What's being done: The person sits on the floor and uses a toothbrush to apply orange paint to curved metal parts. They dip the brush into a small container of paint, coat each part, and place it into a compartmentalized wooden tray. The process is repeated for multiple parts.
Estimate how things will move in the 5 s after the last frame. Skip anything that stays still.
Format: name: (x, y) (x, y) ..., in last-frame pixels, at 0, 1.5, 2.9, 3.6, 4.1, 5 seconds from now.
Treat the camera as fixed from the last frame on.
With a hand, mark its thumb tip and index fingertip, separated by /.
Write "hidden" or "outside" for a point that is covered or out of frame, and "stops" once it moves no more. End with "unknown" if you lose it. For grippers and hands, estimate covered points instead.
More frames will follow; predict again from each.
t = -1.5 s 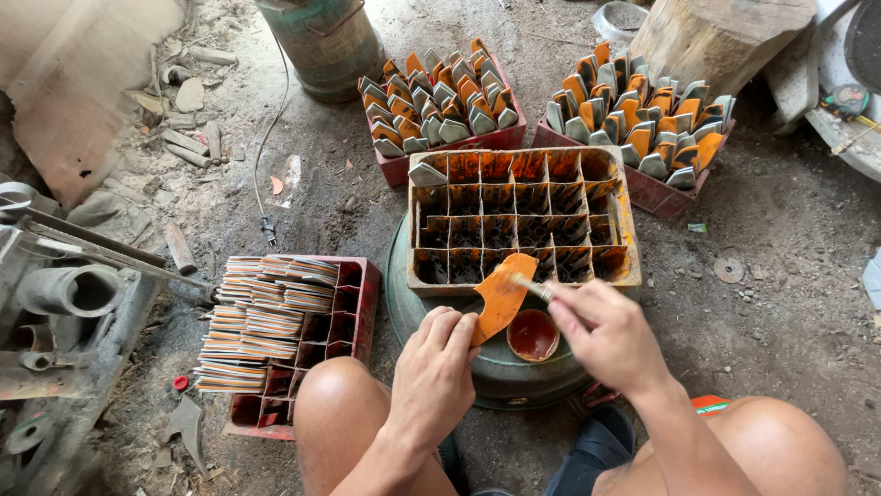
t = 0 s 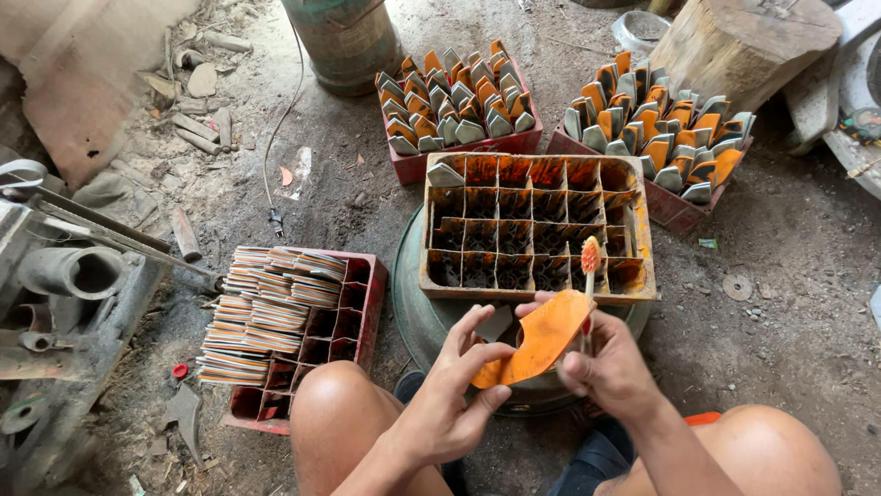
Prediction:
red and white toothbrush: (588, 296) (544, 357) (769, 320) (767, 354) (776, 355) (672, 363)
plain orange curved part: (540, 344) (536, 430) (426, 137) (443, 172) stops
left hand: (504, 393)/(512, 356) (499, 393)/(467, 379) (406, 125)/(393, 115) (438, 158)/(426, 165) (462, 140)/(420, 120) (471, 365)/(453, 349)
right hand: (579, 362)/(547, 305) (553, 447)/(517, 350) (723, 366)/(729, 323) (724, 403)/(731, 360) (731, 405)/(737, 358) (655, 404)/(663, 365)

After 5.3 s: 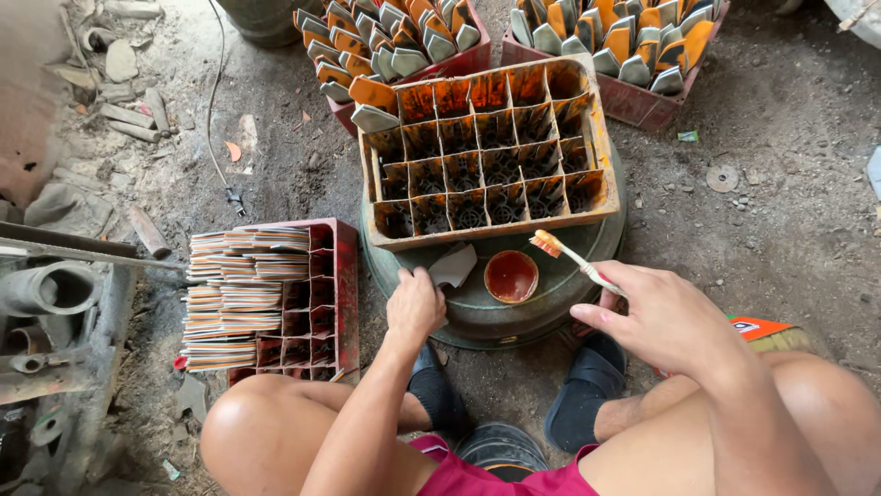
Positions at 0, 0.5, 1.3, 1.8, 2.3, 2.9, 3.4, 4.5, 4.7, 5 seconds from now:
red and white toothbrush: (584, 267) (563, 268) (507, 258) (516, 261) (590, 179) (496, 218) (491, 222) (362, 62) (345, 74) (348, 49)
stack of gray curved parts: (445, 270) (446, 268) (463, 306) (462, 289) (385, 249) (473, 245) (447, 285) (306, 245) (323, 247) (331, 256)
orange and black mottled curved part: hidden hidden hidden (461, 337) (514, 194) (488, 183) stops
left hand: (436, 287)/(421, 280) (435, 287)/(424, 283) (470, 332)/(458, 322) (445, 312)/(447, 297) (397, 271)/(380, 257) (448, 275)/(456, 273) (445, 321)/(437, 325) (305, 269)/(306, 264) (320, 270)/(319, 266) (329, 280)/(328, 272)
right hand: (574, 309)/(596, 289) (554, 310)/(582, 296) (476, 300)/(479, 283) (509, 278)/(501, 300) (567, 178)/(564, 190) (470, 248)/(479, 205) (467, 244)/(469, 214) (362, 97)/(361, 92) (356, 108)/(359, 107) (348, 85)/(359, 86)

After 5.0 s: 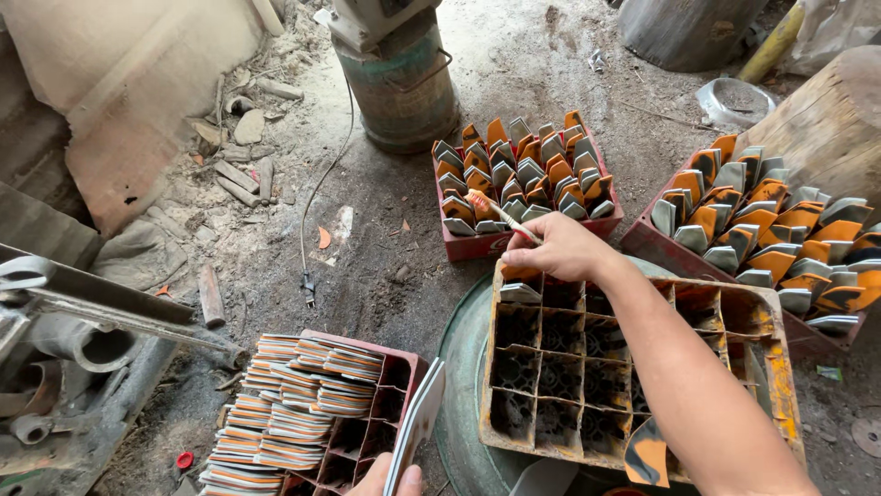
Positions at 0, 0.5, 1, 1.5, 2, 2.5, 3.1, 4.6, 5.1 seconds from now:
red and white toothbrush: (515, 225) (524, 209) (546, 256) outside outside outside outside outside outside
stack of gray curved parts: (417, 424) (420, 427) (423, 432) (443, 474) outside outside outside outside outside
left hand: (411, 462)/(409, 447) (415, 466)/(411, 444) (422, 469)/(413, 443) outside outside outside outside outside outside
right hand: (505, 261)/(512, 261) (509, 245)/(523, 248) (528, 281)/(535, 283) outside outside outside outside outside outside

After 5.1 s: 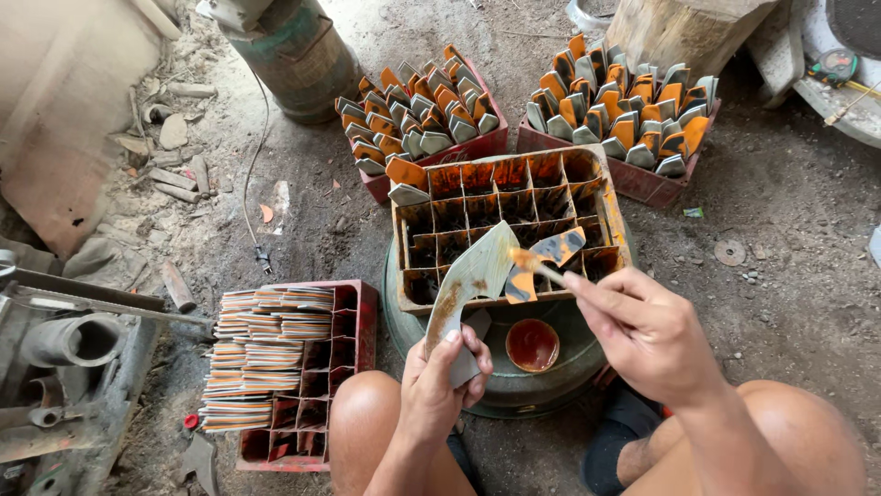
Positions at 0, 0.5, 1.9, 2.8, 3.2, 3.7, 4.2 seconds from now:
red and white toothbrush: (559, 278) (522, 303) (504, 311) (551, 332) (558, 331) (583, 262) (545, 310)
stack of gray curved parts: (458, 288) (469, 313) (450, 293) (503, 324) (506, 322) (516, 338) (504, 328)
left hand: (452, 332)/(471, 344) (406, 341)/(480, 353) (407, 323)/(460, 342) (496, 380)/(472, 344) (499, 384)/(474, 346) (500, 395)/(477, 358) (497, 384)/(469, 350)
right hand: (580, 313)/(562, 282) (545, 333)/(525, 304) (535, 334)/(520, 301) (578, 343)/(549, 321) (594, 348)/(559, 323) (610, 293)/(591, 270) (568, 346)/(545, 315)

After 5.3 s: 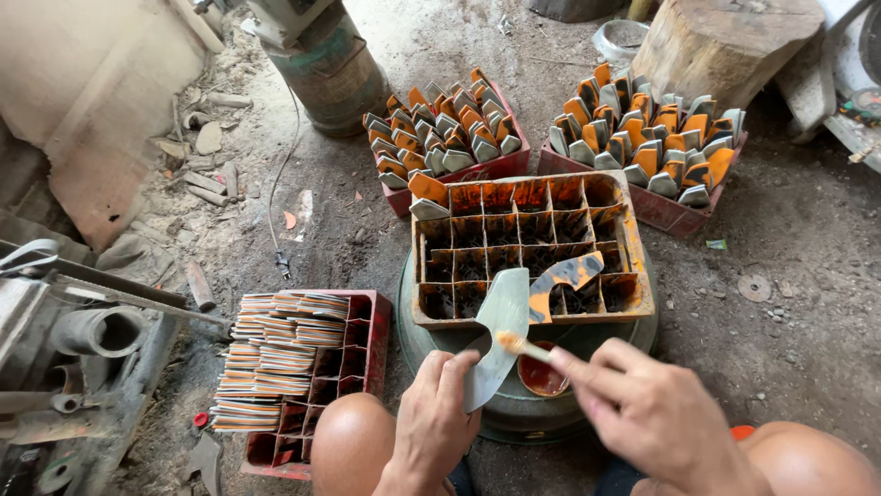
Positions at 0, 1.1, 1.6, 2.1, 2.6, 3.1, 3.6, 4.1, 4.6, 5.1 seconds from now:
red and white toothbrush: (545, 357) (544, 402) (577, 344) (557, 376) (552, 383) (533, 411) (588, 326) (522, 370) (558, 314) (598, 290)
stack of gray curved parts: (500, 338) (507, 385) (505, 347) (421, 330) (424, 323) (427, 323) (485, 367) (490, 387) (491, 383) (480, 360)
left hand: (473, 396)/(464, 345) (522, 403)/(476, 318) (522, 400)/(501, 347) (454, 363)/(436, 333) (454, 356)/(439, 325) (459, 356)/(444, 324) (480, 395)/(510, 360) (481, 428)/(514, 391) (482, 446)/(510, 405) (504, 423)/(510, 372)
right hand: (578, 398)/(547, 360) (544, 424)/(559, 406) (556, 388)/(580, 347) (571, 394)/(558, 373) (562, 399)/(549, 377) (547, 415)/(532, 400) (603, 359)/(592, 325) (555, 378)/(538, 339) (574, 354)/(563, 319) (611, 322)/(605, 284)

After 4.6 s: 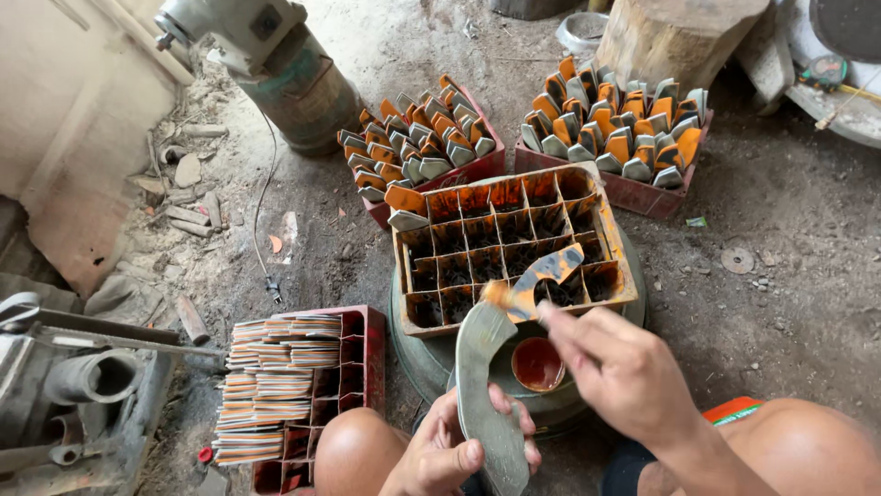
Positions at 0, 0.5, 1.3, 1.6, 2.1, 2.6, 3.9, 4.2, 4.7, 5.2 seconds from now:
red and white toothbrush: (540, 314) (575, 286) (566, 311) (566, 322) (558, 367) (575, 304) (600, 310) (561, 312) (702, 275) (712, 297)
stack of gray curved parts: (480, 389) (468, 367) (506, 359) (518, 364) (521, 366) (516, 364) (539, 371) (500, 367) (380, 265) (405, 243)
left hand: (476, 452)/(502, 408) (497, 426)/(500, 375) (469, 404)/(479, 364) (458, 401)/(482, 367) (459, 405)/(485, 367) (463, 405)/(482, 368) (506, 435)/(486, 355) (459, 419)/(448, 372) (359, 279)/(343, 267) (396, 240)/(380, 245)
right hand: (559, 351)/(544, 319) (591, 316)/(581, 281) (592, 342)/(573, 316) (585, 344)/(569, 321) (578, 369)/(554, 345) (593, 336)/(575, 312) (588, 328)/(553, 305) (563, 331)/(534, 306) (664, 303)/(657, 260) (673, 330)/(671, 283)

